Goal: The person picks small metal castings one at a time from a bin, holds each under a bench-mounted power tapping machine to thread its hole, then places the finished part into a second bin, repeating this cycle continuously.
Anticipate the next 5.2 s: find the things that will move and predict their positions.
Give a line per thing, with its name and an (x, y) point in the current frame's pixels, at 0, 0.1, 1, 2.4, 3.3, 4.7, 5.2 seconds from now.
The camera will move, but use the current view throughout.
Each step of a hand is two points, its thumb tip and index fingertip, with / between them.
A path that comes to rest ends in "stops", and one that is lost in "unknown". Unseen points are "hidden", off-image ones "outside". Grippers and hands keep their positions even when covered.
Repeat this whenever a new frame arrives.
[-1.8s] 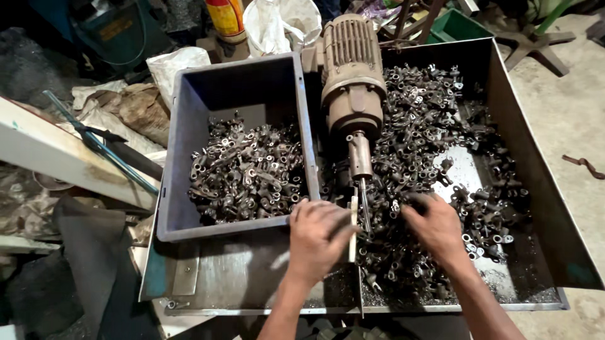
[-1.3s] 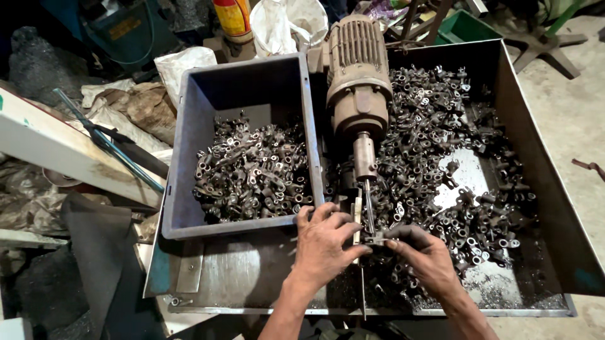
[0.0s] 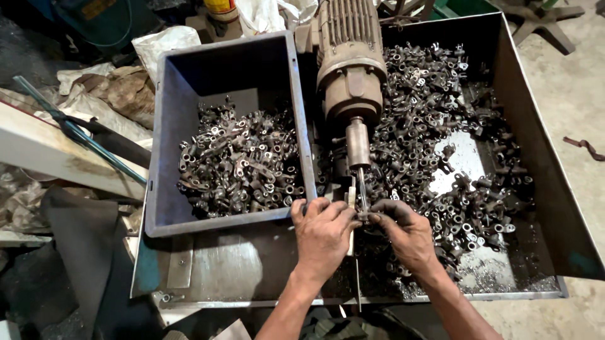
small dark metal casting: (364, 217) (363, 215) (259, 173) hidden hidden hidden hidden
small dark metal casting: hidden hidden hidden (370, 226) (370, 227) (353, 223) (369, 235)
left hand: (356, 224)/(353, 211) (356, 222)/(353, 210) (271, 191)/(280, 184) (362, 233)/(362, 220) (347, 228)/(352, 213) (344, 227)/(342, 213) (352, 240)/(353, 230)
right hand: (378, 217)/(374, 209) (378, 216)/(375, 206) (408, 262)/(392, 241) (377, 236)/(379, 214) (385, 232)/(379, 215) (364, 230)/(362, 215) (382, 247)/(381, 226)

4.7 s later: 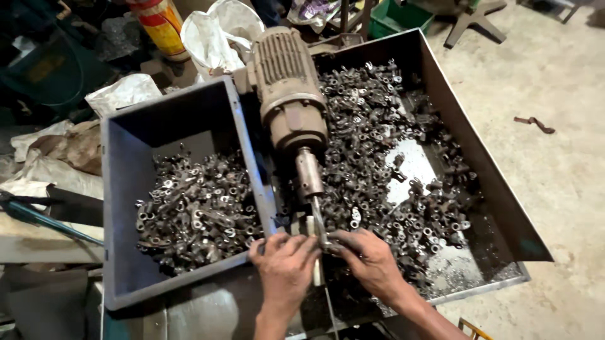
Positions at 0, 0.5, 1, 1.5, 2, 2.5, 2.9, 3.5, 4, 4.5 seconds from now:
small dark metal casting: (326, 245) (344, 253) hidden hidden hidden hidden hidden hidden hidden hidden
small dark metal casting: hidden hidden hidden hidden (386, 235) (341, 249) (340, 242) (335, 239) (329, 239) (225, 219)
left hand: (318, 251)/(313, 238) (327, 262)/(326, 253) (244, 216)/(189, 193) (217, 168)/(177, 164) (199, 143)/(184, 133) (333, 266)/(326, 249) (325, 252)/(327, 241) (322, 248)/(326, 238) (315, 243)/(317, 235) (233, 235)/(242, 229)
right hand: (338, 249)/(333, 235) (359, 262)/(355, 241) (401, 226)/(405, 208) (394, 218)/(385, 201) (396, 235)/(392, 222) (356, 249)/(351, 235) (352, 242)/(349, 230) (349, 227)/(345, 225) (338, 222)/(332, 225) (389, 269)/(397, 248)

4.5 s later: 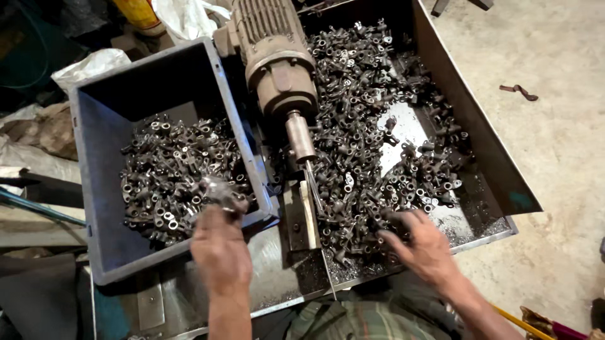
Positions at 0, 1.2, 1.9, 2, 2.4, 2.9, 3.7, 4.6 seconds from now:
small dark metal casting: hidden (340, 222) (338, 221) (338, 221) (339, 217) (341, 218) (340, 213) (327, 200)
left hand: (225, 206)/(234, 200) (333, 237)/(316, 207) (332, 231)/(318, 206) (330, 229)/(317, 202) (335, 229)/(324, 203) (322, 225)/(318, 208) (320, 221)/(318, 201) (320, 213)/(315, 199)
right hand: (383, 234)/(389, 214) (355, 212)/(349, 213) (354, 212)/(346, 214) (354, 211)/(346, 213) (348, 217)/(343, 204) (351, 221)/(350, 207) (349, 216)/(351, 204) (340, 203)/(337, 192)

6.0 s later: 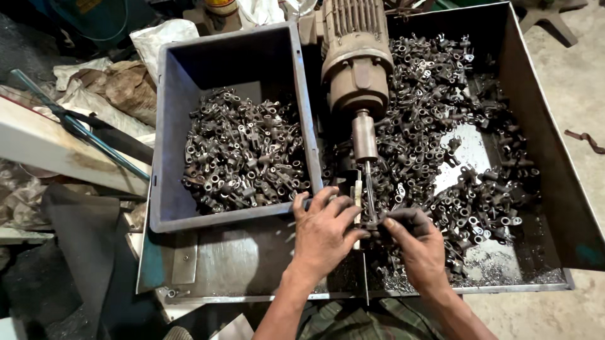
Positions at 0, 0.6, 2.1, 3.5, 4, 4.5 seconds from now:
small dark metal casting: (372, 227) (378, 227) (373, 206) hidden hidden hidden
small dark metal casting: hidden hidden hidden (372, 215) (373, 209) (370, 202)
left hand: (365, 234)/(358, 209) (372, 236)/(367, 210) (360, 218)/(359, 201) (361, 224)/(357, 211) (360, 214)/(359, 204) (360, 215)/(360, 203)
right hand: (390, 222)/(389, 217) (388, 236)/(389, 214) (391, 214)/(386, 199) (388, 217)/(383, 202) (394, 213)/(385, 196) (389, 207)/(382, 190)

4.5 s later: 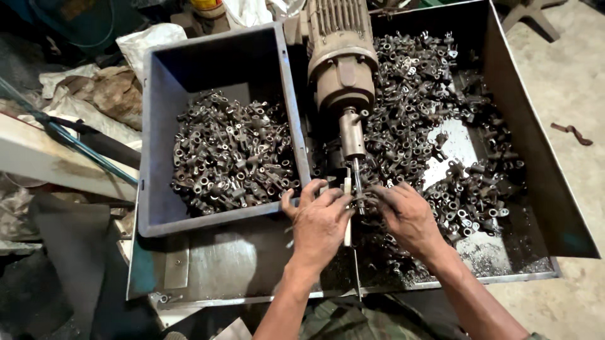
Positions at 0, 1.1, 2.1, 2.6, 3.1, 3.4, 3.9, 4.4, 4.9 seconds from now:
small dark metal casting: hidden (363, 222) (365, 207) (363, 205) (276, 182) hidden hidden hidden hidden
small dark metal casting: hidden hidden hidden hidden hidden hidden (364, 224) (361, 218) (363, 209)
left hand: (351, 212)/(351, 201) (359, 237)/(344, 203) (359, 219)/(354, 201) (354, 216)/(353, 204) (275, 192)/(286, 188) (358, 224)/(337, 191) (356, 236)/(346, 208) (352, 225)/(346, 201) (351, 219)/(350, 199)
right hand: (380, 204)/(373, 187) (380, 221)/(378, 211) (380, 198)/(367, 214) (376, 195)/(364, 208) (410, 204)/(416, 194) (394, 196)/(406, 195) (381, 218)/(378, 213) (376, 217)/(375, 209) (375, 198)/(368, 214)

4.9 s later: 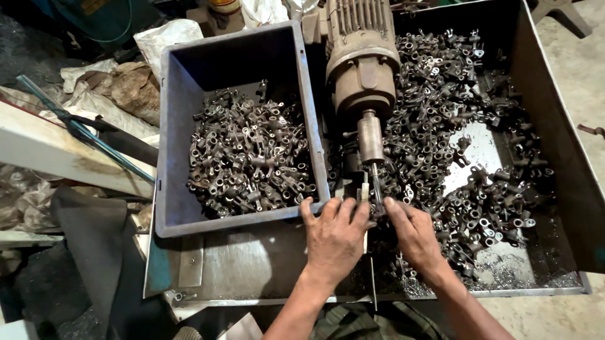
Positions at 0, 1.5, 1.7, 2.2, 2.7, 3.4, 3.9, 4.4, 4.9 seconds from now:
small dark metal casting: (378, 212) (257, 172) hidden hidden hidden hidden hidden hidden hidden
small dark metal casting: hidden hidden hidden (382, 234) (379, 226) (385, 226) (386, 223) (388, 219) (378, 206)
left hand: (366, 223)/(365, 203) (280, 192)/(293, 186) (354, 213)/(341, 195) (380, 247)/(365, 212) (374, 234)/(368, 207) (378, 234)/(377, 209) (369, 227)/(370, 213) (366, 225)/(368, 209) (367, 216)/(367, 201)
right hand: (390, 202)/(383, 217) (419, 231)/(436, 221) (419, 230)/(431, 222) (400, 223)/(396, 222) (396, 222)/(393, 216) (399, 228)/(400, 211) (403, 229)/(398, 214) (400, 219)/(397, 210) (394, 210)/(391, 194)

